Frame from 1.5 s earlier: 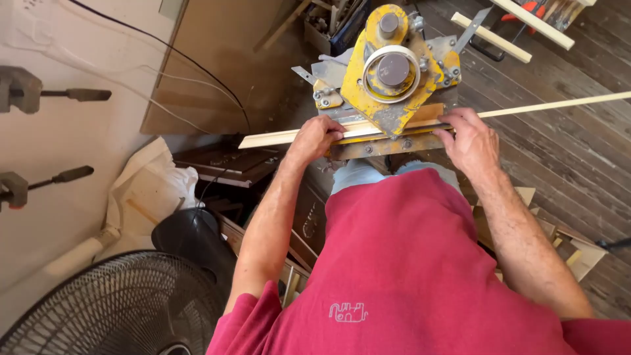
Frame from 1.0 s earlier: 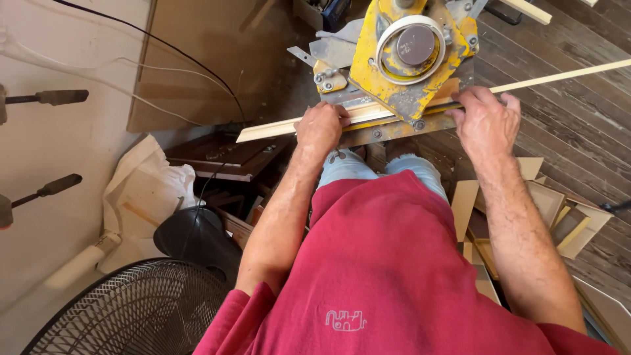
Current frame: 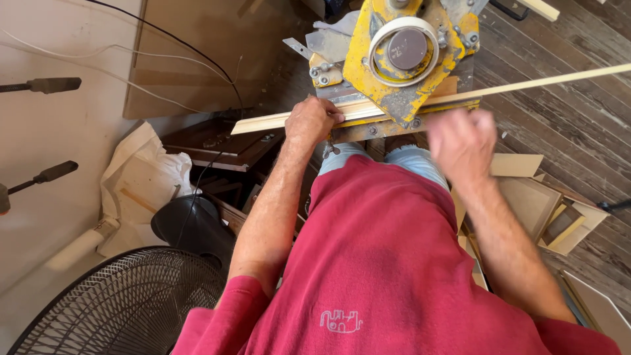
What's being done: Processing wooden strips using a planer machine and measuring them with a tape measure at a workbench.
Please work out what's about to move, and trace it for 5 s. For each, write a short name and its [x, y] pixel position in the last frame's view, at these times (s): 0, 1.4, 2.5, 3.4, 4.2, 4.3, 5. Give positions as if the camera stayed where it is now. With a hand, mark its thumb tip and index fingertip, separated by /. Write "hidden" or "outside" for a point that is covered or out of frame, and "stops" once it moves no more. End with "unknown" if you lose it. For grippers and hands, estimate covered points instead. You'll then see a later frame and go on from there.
long thin wooden strip: [483, 93] [402, 112] [399, 111] [432, 105] stops
wide mitered wooden molding: [279, 121] [293, 127] [296, 127] [288, 129] stops
small wooden offcut: hidden hidden hidden hidden [360, 146] [358, 142] [348, 101]
small wooden offcut: hidden hidden hidden hidden [352, 149] [349, 145] [365, 141]
left hand: [340, 117]/[338, 114] [298, 136]/[294, 126] [292, 131]/[292, 132] [347, 119]/[347, 122] [360, 134]/[345, 133] [356, 129]/[343, 131] [346, 106]/[337, 104]
right hand: [434, 128]/[439, 129] [361, 124]/[360, 118] [360, 125]/[364, 115] [354, 132]/[358, 116] [357, 140]/[358, 134] [355, 136]/[355, 131] [357, 140]/[359, 115]

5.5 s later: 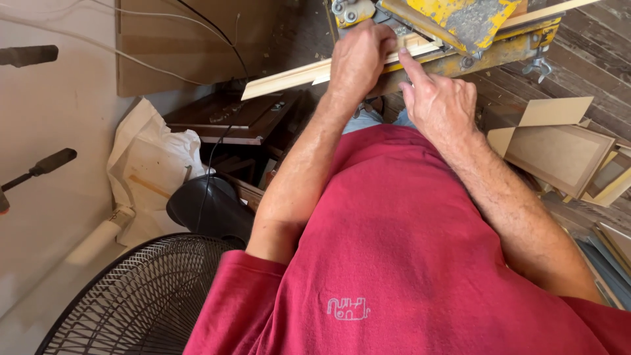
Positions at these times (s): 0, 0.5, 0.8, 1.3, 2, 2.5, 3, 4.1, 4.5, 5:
long thin wooden strip: [511, 22] [515, 19] [521, 15] [531, 11] [529, 15] [532, 17] [531, 17] [533, 16] [529, 18] [537, 16]
small wooden offcut: hidden hidden hidden hidden [557, 34] [564, 25] [567, 20] [566, 19] [567, 19] outside
left hand: [391, 41]/[390, 43] [374, 52]/[387, 47] [388, 49]/[383, 54] [387, 59]/[389, 49] [384, 61]/[399, 45] [379, 64]/[394, 49] stops
right hand: [405, 89]/[404, 50] [408, 89]/[406, 48] [410, 89]/[407, 48] [417, 99]/[408, 57] [532, 30]/outside [533, 25]/[551, 4] [532, 23]/[550, 1] [531, 25]/[551, 1] [531, 25]/outside outside

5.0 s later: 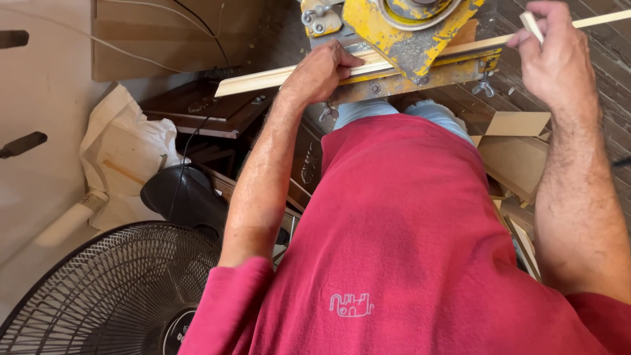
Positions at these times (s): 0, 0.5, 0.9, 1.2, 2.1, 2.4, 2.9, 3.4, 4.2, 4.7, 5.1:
long thin wooden strip: [478, 45] [457, 48] [456, 49] [520, 33] [512, 33] [450, 52] [446, 54] [440, 51] [436, 52] stops
right hand: [528, 35]/[532, 6] [471, 33]/[468, 31] [455, 51]/[446, 45] [430, 70]/[443, 47] [424, 70]/[438, 43] [427, 68]/[438, 40] [434, 64]/[447, 49] [426, 70]/[436, 46] stops

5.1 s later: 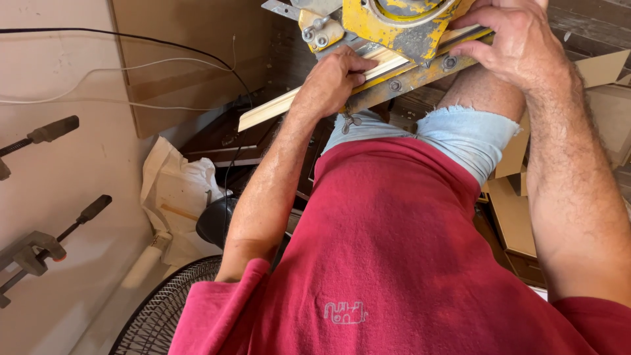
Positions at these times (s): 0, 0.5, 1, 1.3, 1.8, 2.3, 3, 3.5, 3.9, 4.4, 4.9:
long thin wooden strip: [456, 35] [456, 35] [459, 32] [458, 32] [455, 34] [457, 33] [472, 31] [450, 37] [453, 33] [457, 30] [475, 28]
wide mitered wooden molding: [288, 103] [288, 102] [286, 102] [283, 105] [282, 106] [293, 98] [293, 99] [289, 104] [290, 99] [276, 106] [264, 114]
left hand: [362, 78]/[376, 62] [362, 80]/[376, 63] [364, 76]/[376, 61] [364, 76]/[378, 60] [364, 77]/[378, 60] [362, 75]/[374, 60] [358, 75]/[372, 61] [356, 74]/[372, 63] [356, 75]/[372, 61] [355, 83]/[369, 77] [335, 77]/[351, 56]
right hand: [450, 52]/[457, 25] [453, 51]/[455, 25] [452, 57]/[460, 24] [454, 51]/[460, 23] [457, 48]/[458, 23] [454, 50]/[457, 24] [463, 44]/[472, 26] [448, 56]/[454, 27] [448, 57]/[453, 27] [452, 53]/[456, 28] [454, 55]/[463, 28]

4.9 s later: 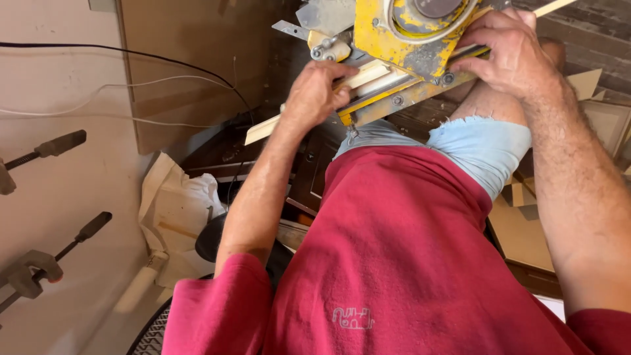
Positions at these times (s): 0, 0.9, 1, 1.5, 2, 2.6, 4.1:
long thin wooden strip: [468, 47] [550, 8] [549, 9] [550, 6] [489, 77] [463, 79] [472, 78]
wide mitered wooden molding: [273, 127] [285, 119] [285, 119] [286, 119] [277, 122] [280, 121] [311, 111]
short thin wooden strip: [360, 72] [353, 73] [353, 73] [356, 73] [351, 74] [352, 73] [311, 99]
left hand: [341, 92]/[355, 72] [344, 82]/[347, 71] [344, 80]/[346, 73] [348, 78]/[347, 74] [334, 84]/[338, 79] [336, 82]/[341, 79] [288, 112]/[291, 108]
right hand: [450, 72]/[457, 47] [453, 69]/[459, 45] [453, 69]/[459, 45] [449, 70]/[461, 45] [353, 168]/[360, 168] [324, 151]/[330, 149] [364, 84]/[364, 78]

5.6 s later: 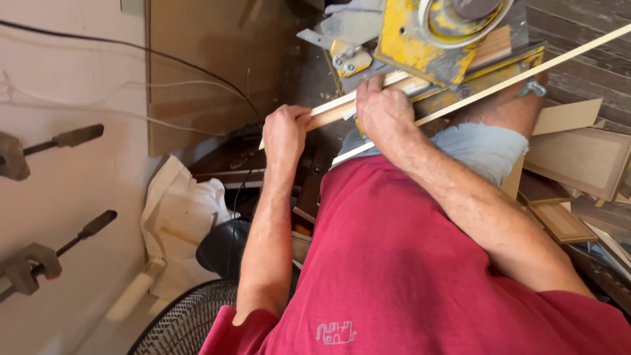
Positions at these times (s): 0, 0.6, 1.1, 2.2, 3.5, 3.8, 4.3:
wide mitered wooden molding: [330, 115] [342, 109] [342, 110] [334, 114] stops
short thin wooden strip: [333, 104] [345, 98] [344, 100] [335, 103] stops
left hand: [308, 116]/[309, 112] [333, 103]/[337, 95] [333, 105]/[336, 98] [314, 114]/[311, 110] [312, 121]/[308, 115] [323, 110]/[321, 107] [314, 113]/[314, 108]

